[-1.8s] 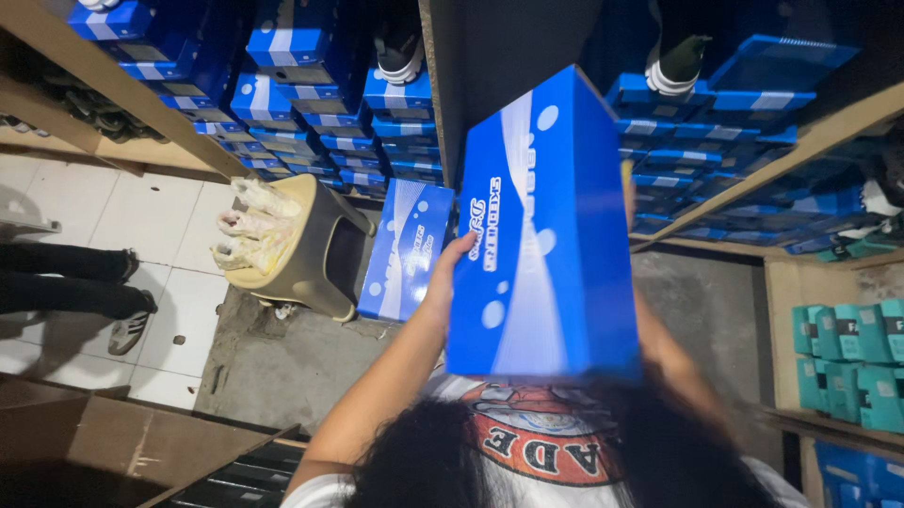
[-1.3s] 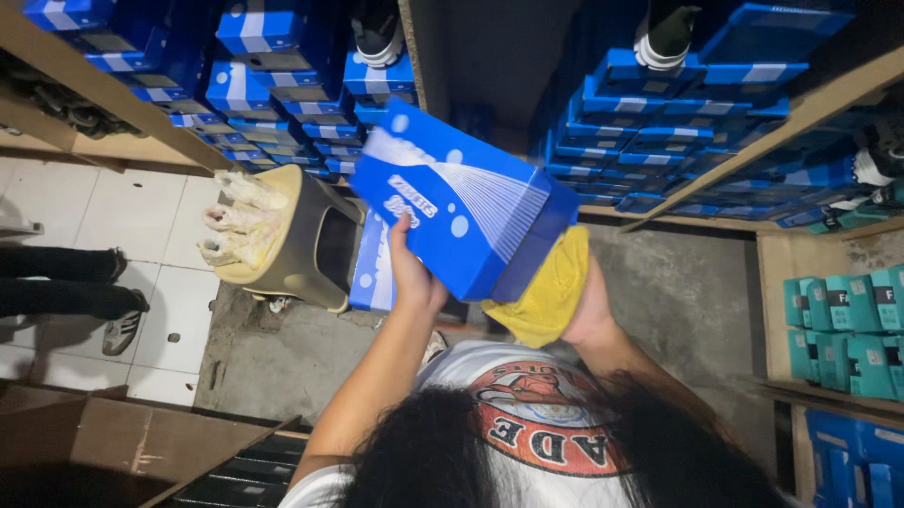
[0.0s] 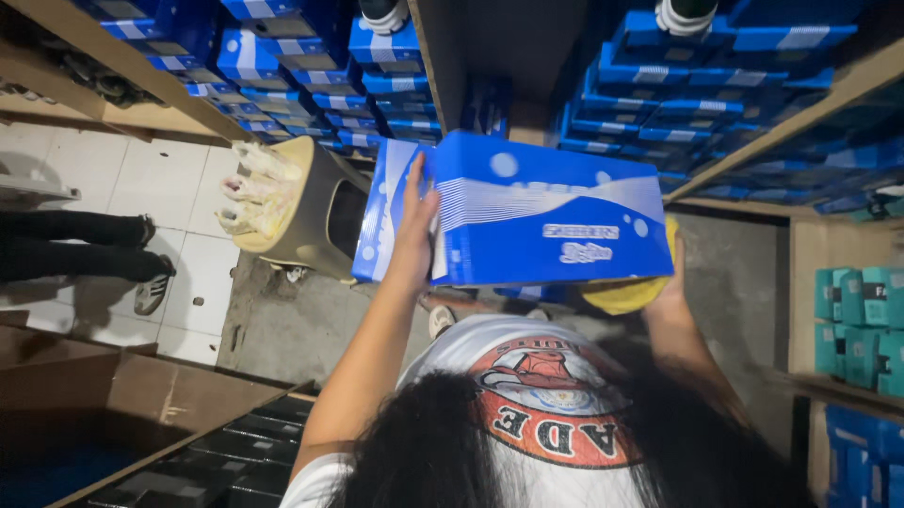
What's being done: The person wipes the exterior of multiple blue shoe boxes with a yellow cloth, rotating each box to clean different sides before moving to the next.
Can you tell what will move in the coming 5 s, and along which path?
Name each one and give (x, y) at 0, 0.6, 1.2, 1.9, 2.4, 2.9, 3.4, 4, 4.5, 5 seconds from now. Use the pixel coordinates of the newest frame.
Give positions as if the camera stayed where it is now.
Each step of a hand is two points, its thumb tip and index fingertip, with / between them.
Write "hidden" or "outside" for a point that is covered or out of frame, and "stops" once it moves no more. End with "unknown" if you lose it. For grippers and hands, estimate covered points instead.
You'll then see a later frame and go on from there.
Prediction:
blue Skechers shoe box: (551, 212) (561, 221) (531, 234) (504, 191) (483, 163) (486, 111) (479, 115) (479, 130) stops
yellow cloth: (631, 289) (628, 255) (574, 292) (544, 263) (514, 186) (507, 137) (498, 140) (496, 161) (473, 156) (549, 257)
left hand: (439, 199)/(424, 160) (471, 249)/(463, 254) (503, 269)/(471, 295) (466, 213)/(458, 209) (427, 198)/(423, 190) (415, 241)/(402, 223) (412, 259)/(403, 246) (402, 259)/(399, 248) (410, 254)/(393, 231) (428, 282)/(397, 253)
right hand: (653, 225)/(626, 216) (646, 222)/(622, 221) (562, 262)/(547, 272) (547, 232)/(535, 241) (515, 158)/(520, 160) (502, 119)/(500, 123) (494, 135)/(497, 127) (491, 145)/(503, 145) (473, 146)/(472, 147) (546, 255)/(550, 248)

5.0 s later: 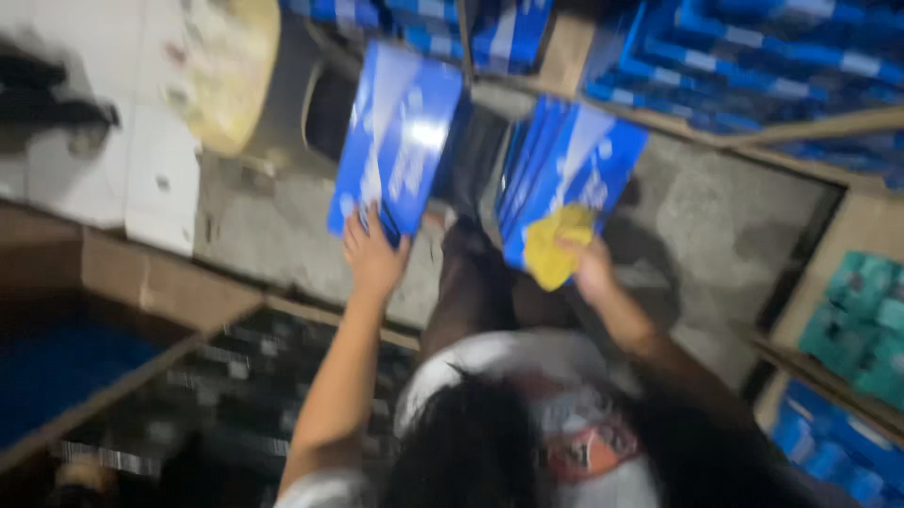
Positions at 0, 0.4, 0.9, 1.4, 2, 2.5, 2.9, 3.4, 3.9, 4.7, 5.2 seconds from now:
blue Skechers shoe box: (397, 141) (397, 141) (397, 141) (387, 145) (385, 127) (379, 122) (443, 137) (558, 132) (649, 160) (584, 155) (548, 168)
yellow cloth: (557, 244) (597, 272) (476, 264) (393, 252) (395, 237) (395, 229) (473, 262) (608, 291) (636, 315) (491, 270) (536, 163)
left hand: (408, 251)/(373, 213) (393, 276)/(351, 246) (338, 245)/(299, 216) (330, 206)/(321, 197) (303, 190)/(301, 180) (298, 194)/(303, 169) (333, 215)/(344, 162) (412, 270)/(421, 166) (507, 342)/(493, 215) (478, 363)/(437, 261) (413, 373)/(398, 257)
right hand: (554, 243)/(560, 232) (599, 267)/(605, 252) (446, 267)/(472, 243) (363, 235)/(384, 230) (364, 217)/(384, 214) (371, 216)/(388, 211) (448, 267)/(470, 247) (580, 317)/(608, 294) (583, 384)/(679, 339) (474, 356)/(452, 304) (511, 211)/(485, 170)

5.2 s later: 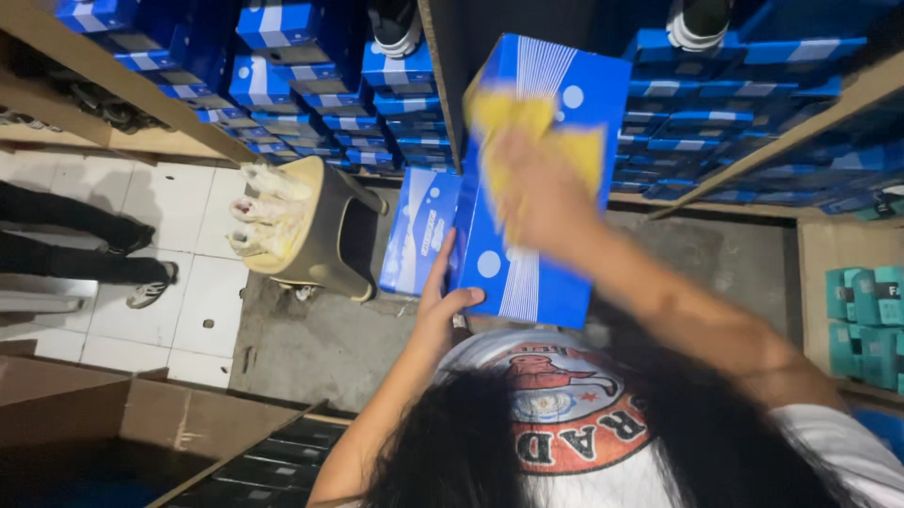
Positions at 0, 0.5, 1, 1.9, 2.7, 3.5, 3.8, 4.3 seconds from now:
blue Skechers shoe box: (541, 181) (511, 167) (507, 152) (535, 154) (582, 156) (554, 169) (550, 182) (541, 192)
yellow cloth: (530, 148) (568, 80) (532, 123) (522, 161) (536, 195) (524, 154) (565, 175) (549, 132)
left hand: (482, 301)/(456, 237) (445, 284)/(426, 220) (447, 263)/(423, 201) (472, 240)/(454, 188) (513, 239)/(505, 181) (516, 170)/(493, 134) (559, 214)/(566, 159) (541, 168)/(543, 118)
right hand: (522, 162)/(503, 151) (517, 107)/(530, 55) (486, 170)/(491, 116) (552, 249)/(569, 211) (584, 239)/(614, 204) (562, 269)/(596, 221) (576, 277)/(595, 238) (570, 270)/(589, 221)

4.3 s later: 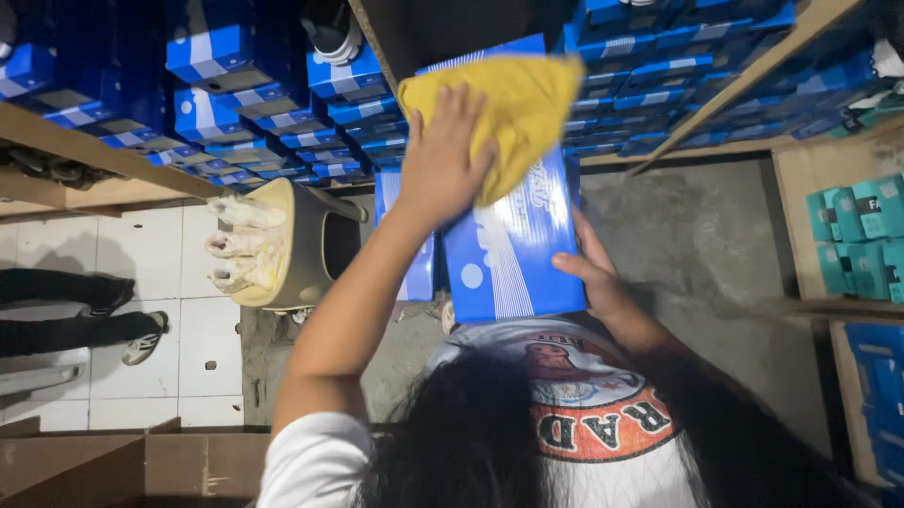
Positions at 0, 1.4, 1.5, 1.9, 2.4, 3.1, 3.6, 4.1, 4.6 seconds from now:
blue Skechers shoe box: (506, 183) (520, 173) (522, 172) (541, 167) (501, 154) (509, 161) (485, 161) (454, 139) (523, 167)
yellow cloth: (501, 120) (523, 147) (528, 132) (552, 118) (552, 118) (532, 30) (453, 154) (502, 91) (576, 35)
left hand: (501, 158)/(493, 106) (500, 173)/(501, 128) (510, 158)/(507, 113) (476, 159)/(456, 101) (470, 260)/(435, 195) (464, 290)/(418, 201) (444, 266)/(423, 206) (425, 258)/(385, 188) (469, 290)/(427, 200)
right hand: (550, 259)/(560, 203) (555, 274)/(576, 209) (555, 273)/(576, 211) (584, 255)/(591, 204) (582, 245)/(590, 179) (512, 32)/outside (433, 244)/(409, 180) (476, 162)/(486, 85) (556, 56)/outside

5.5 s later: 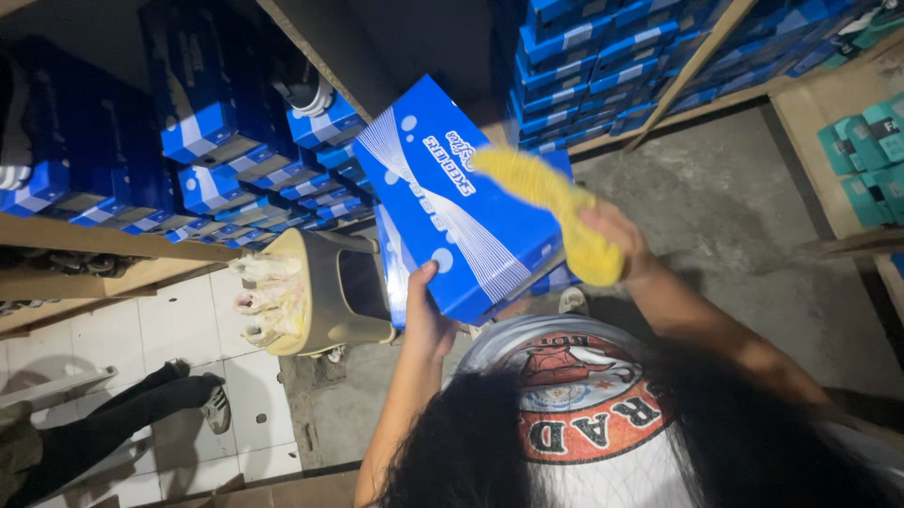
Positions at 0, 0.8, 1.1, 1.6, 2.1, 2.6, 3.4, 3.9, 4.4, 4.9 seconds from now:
blue Skechers shoe box: (459, 200) (473, 202) (467, 221) (466, 214) (462, 204) (463, 195) (459, 190) (476, 201) (470, 213) (472, 214)
yellow cloth: (558, 209) (518, 244) (528, 210) (512, 252) (549, 175) (533, 222) (515, 248) (552, 161) (565, 121) (521, 187)
left hand: (426, 261)/(443, 246) (423, 242)/(487, 235) (427, 255)/(495, 254) (423, 251)/(484, 246) (394, 244)/(462, 242) (396, 262)/(442, 238) (386, 260)/(435, 228) (399, 272)/(451, 226) (404, 289)/(437, 231) (396, 285)/(436, 228)
right hand: (574, 215)/(564, 226) (489, 326)/(468, 294) (527, 270)/(510, 235) (495, 331)/(470, 306) (566, 214)/(555, 197) (548, 263)/(521, 221) (527, 327)/(497, 288) (567, 202)/(553, 173) (561, 172)/(558, 132) (556, 232)/(525, 191)

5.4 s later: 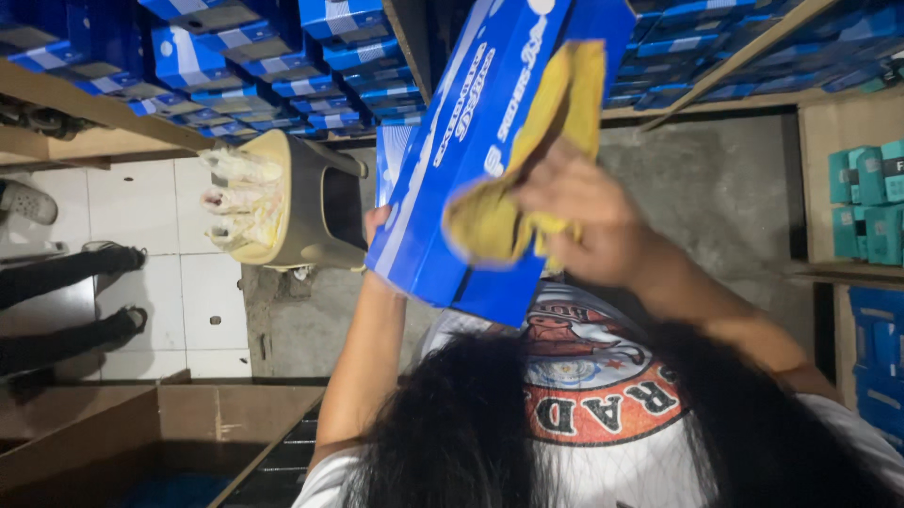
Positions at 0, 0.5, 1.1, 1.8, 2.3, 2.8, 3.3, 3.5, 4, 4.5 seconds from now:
blue Skechers shoe box: (494, 155) (511, 170) (493, 142) (503, 153) (484, 162) (498, 94) (458, 93) (450, 94) (466, 122) (459, 122)
yellow cloth: (534, 169) (655, 60) (559, 113) (697, 59) (634, 90) (658, 122) (614, 155) (608, 153) (595, 136) (553, 147)
left hand: (396, 231)/(459, 165) (407, 225)/(450, 162) (399, 209)/(453, 180) (373, 195)/(455, 160) (349, 178)/(403, 177) (461, 193)/(464, 183) (421, 155)/(434, 150) (415, 155)/(433, 145) (396, 145)/(439, 145) (390, 151)/(426, 133)
right hand: (544, 236)/(518, 197) (653, 50)/(664, 39) (564, 185)/(559, 125) outside/(714, 0) (648, 80)/(622, 78) (684, 101)/(669, 92) (587, 179)/(632, 155) (555, 208)/(611, 165) (569, 219)/(567, 192) (539, 251)/(532, 238)

